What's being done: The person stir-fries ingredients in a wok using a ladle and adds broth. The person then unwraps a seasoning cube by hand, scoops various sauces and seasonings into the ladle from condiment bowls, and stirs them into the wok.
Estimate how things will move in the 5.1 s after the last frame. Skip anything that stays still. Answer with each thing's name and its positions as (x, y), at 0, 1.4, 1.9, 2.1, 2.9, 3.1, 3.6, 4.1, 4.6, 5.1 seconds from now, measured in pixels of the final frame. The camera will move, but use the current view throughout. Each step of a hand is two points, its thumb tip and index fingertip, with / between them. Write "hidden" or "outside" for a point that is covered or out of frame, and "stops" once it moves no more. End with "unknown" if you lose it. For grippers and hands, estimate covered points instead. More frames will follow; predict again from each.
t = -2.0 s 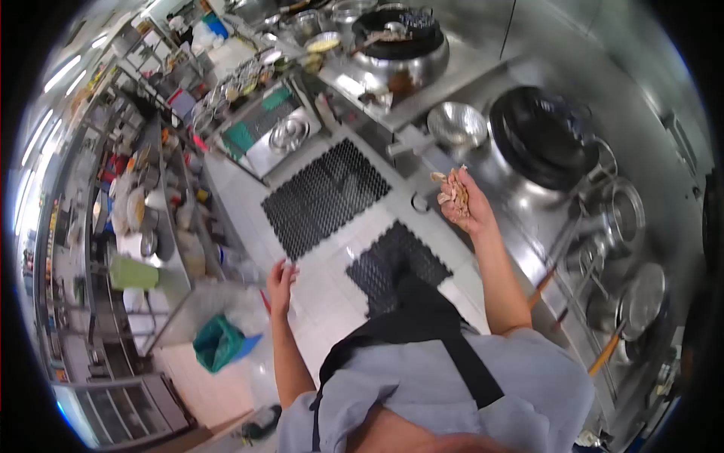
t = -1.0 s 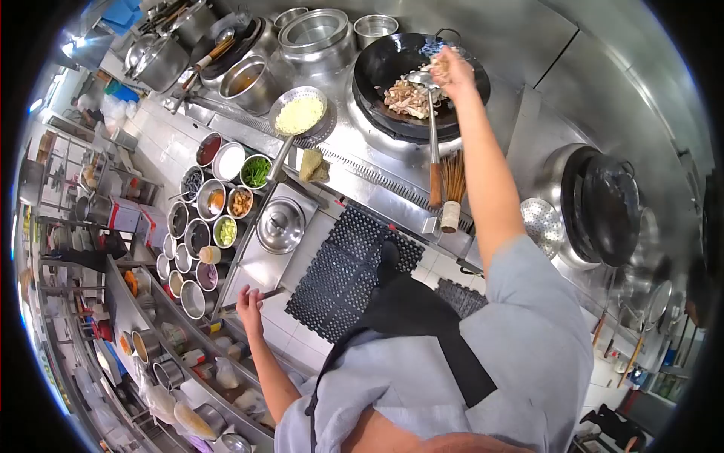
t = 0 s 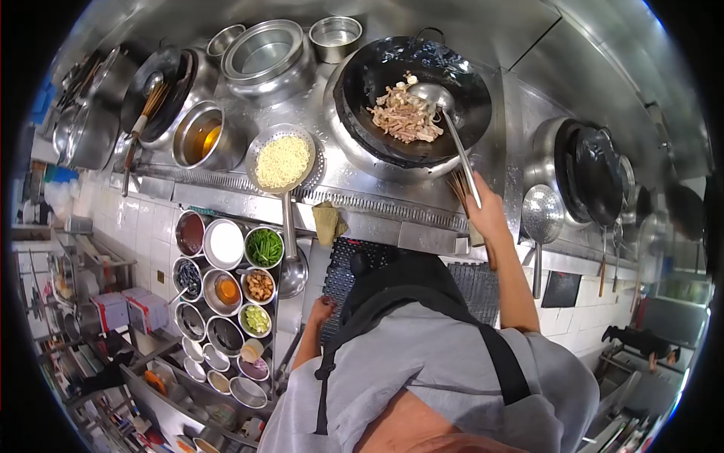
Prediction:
steel ladle with wooden handle: (462, 159) (467, 119) (472, 178) (482, 205) (467, 166) (470, 160) (478, 176) (487, 196) (459, 143) (458, 139)
black wok with loop handles: (415, 99) (415, 99) (419, 109) (419, 108) (417, 109) (413, 117) (417, 111) (416, 101) stops
left hand: (335, 302)/(334, 297) (415, 191)/(416, 181) (428, 172)/(412, 175) (437, 178)/(422, 183) (432, 186)/(418, 192) (425, 199)/(412, 204) (440, 179)/(427, 184) (435, 167)/(422, 171) (425, 170)/(425, 160) (365, 288)/(361, 284)
right hand: (471, 199)/(476, 172) (464, 145)/(462, 128) (494, 227)/(493, 196) (501, 247)/(497, 218) (480, 206)/(482, 178) (482, 210)/(486, 181) (493, 210)/(491, 183) (507, 244)/(508, 212) (460, 177)/(462, 162) (466, 170)/(467, 150)

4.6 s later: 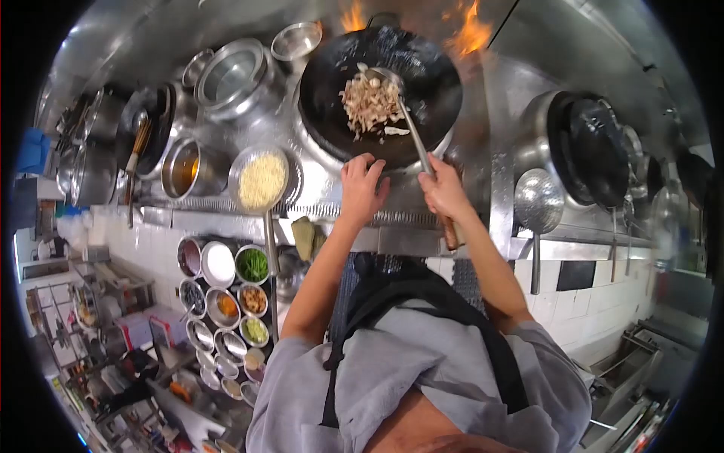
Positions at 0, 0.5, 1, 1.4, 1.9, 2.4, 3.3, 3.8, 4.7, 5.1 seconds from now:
steel ladle with wooden handle: (417, 144) (416, 140) (464, 151) (444, 164) (275, 304) (252, 322) (379, 164) (221, 302) (210, 343) (206, 345)
left hand: (383, 178)/(381, 169) (351, 295)/(349, 290) (412, 276)/(414, 260) (428, 273)/(429, 258) (368, 313)/(366, 306) (361, 367)/(359, 365) (215, 352)/(216, 354) (212, 347)/(213, 350) (284, 386)/(285, 385) (333, 370)/(334, 370)
right hand: (423, 181)/(428, 162) (429, 171)/(430, 148) (476, 193)/(478, 164) (477, 213)/(461, 195) (311, 322)/(301, 306) (277, 333)/(266, 318) (407, 209)/(403, 177) (246, 320)/(238, 306) (228, 347)/(217, 337) (224, 352)/(217, 344)

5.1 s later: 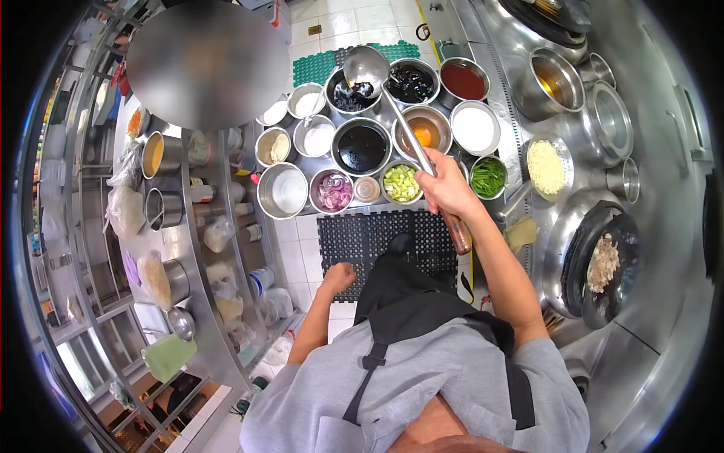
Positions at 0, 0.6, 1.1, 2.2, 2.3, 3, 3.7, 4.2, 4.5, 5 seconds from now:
steel ladle with wooden handle: (409, 136) (533, 224) (603, 319) (581, 337) (587, 329) (589, 322) (589, 330) (580, 350) (590, 328) (592, 315)
black wok with loop handles: (606, 266) (606, 266) (606, 266) (602, 277) (596, 275) (593, 273) (591, 271) (603, 267) stops
left hand: (354, 276)/(351, 275) (367, 271)/(364, 269) (505, 290)/(505, 283) (572, 314)/(570, 306) (559, 310)/(556, 302) (557, 310)/(553, 302) (553, 311)/(550, 302) (580, 308)/(579, 300) (570, 320)/(577, 317) (465, 326)/(481, 322)
right hand: (418, 176)/(412, 154) (535, 278)/(524, 245) (583, 338)/(592, 328) (555, 365)/(573, 354) (558, 354)/(575, 346) (560, 344)/(579, 339) (559, 353)/(577, 346) (554, 366)/(573, 362) (578, 335)/(588, 331) (576, 336)/(594, 325)

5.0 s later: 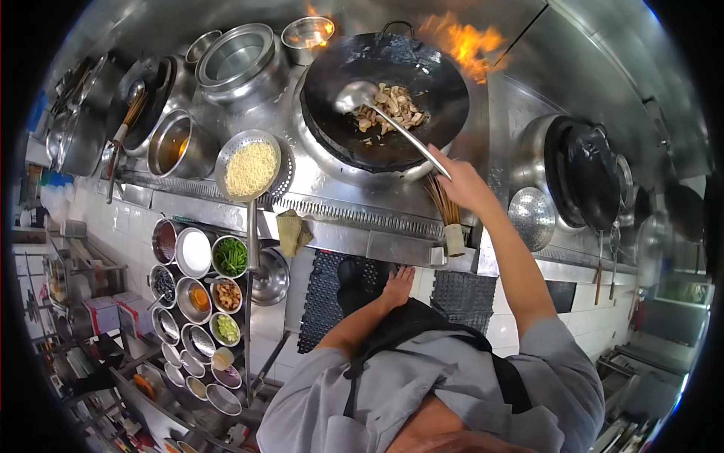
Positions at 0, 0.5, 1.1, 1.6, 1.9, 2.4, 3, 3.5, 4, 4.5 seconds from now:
steel ladle with wooden handle: (416, 144) (440, 173) (429, 152) (407, 143) (403, 145) (284, 51) (250, 49) (237, 52) (234, 60) (236, 65)
left hand: (405, 290)/(411, 268) (395, 292)/(395, 279) (278, 188)/(280, 192) (218, 77)/(222, 72) outside outside (187, 59)/(185, 48) (216, 183)/(216, 168) (215, 191)/(217, 178) (220, 200)/(222, 186)
right hand: (442, 175)/(435, 142) (455, 230)/(461, 202) (430, 209)/(437, 185) (407, 196)/(410, 178) (402, 202)/(400, 189) (291, 73)/(287, 72) (250, 51)/(244, 56) (238, 54)/(235, 58) (236, 64)/(231, 67) (238, 67)/(232, 70)

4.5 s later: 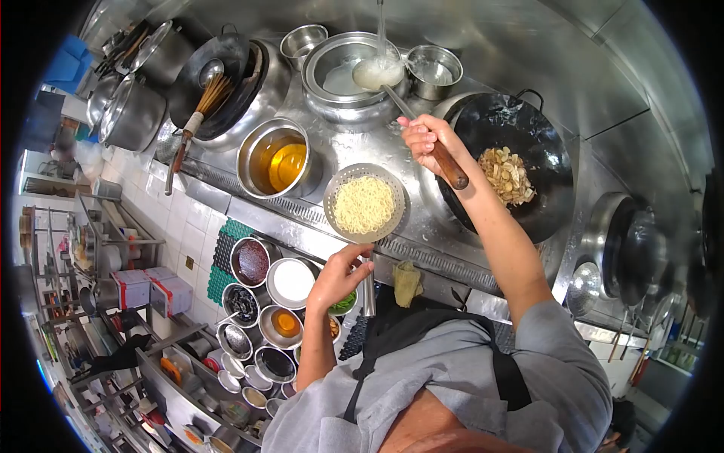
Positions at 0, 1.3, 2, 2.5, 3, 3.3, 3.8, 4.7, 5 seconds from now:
steel ladle with wooden handle: (409, 116) (536, 237) (443, 118) (434, 112) (434, 112) (437, 115) (438, 120) (546, 228) (537, 226)
left hand: (372, 266)/(370, 248) (462, 330)/(461, 324) (480, 318)/(489, 303) (477, 320)/(487, 306) (478, 321)/(488, 307) (478, 322)/(488, 308) (465, 328)/(475, 314) (383, 334)/(383, 331) (382, 326)/(381, 322)
right hand: (413, 120)/(402, 119) (543, 279)/(534, 251) (446, 111)/(428, 111) (434, 105)/(413, 106) (435, 107)/(415, 107) (436, 109)/(423, 110) (435, 116)/(435, 118) (551, 251)/(536, 233) (537, 265)/(534, 233)

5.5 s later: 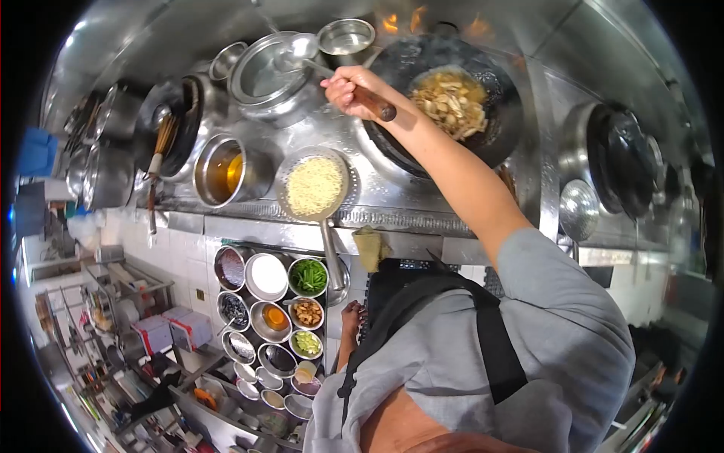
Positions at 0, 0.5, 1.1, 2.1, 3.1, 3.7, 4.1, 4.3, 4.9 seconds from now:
steel ladle with wooden handle: (335, 77) (324, 78) (319, 80) (314, 79) (477, 149) (337, 75) (319, 77) stops
left hand: (359, 303)/(359, 300) (357, 305)/(359, 302) (359, 304)/(360, 301) (361, 303)/(363, 300) (380, 296)/(381, 295) (366, 297)/(367, 294) stops
right hand: (332, 78)/(327, 82) (313, 74)/(308, 79) (312, 78)/(307, 83) (313, 80)/(306, 84) (493, 185)/(473, 163) (336, 82)/(335, 82) (310, 78)/(322, 77) (310, 77)/(312, 80) (308, 83)/(319, 83)

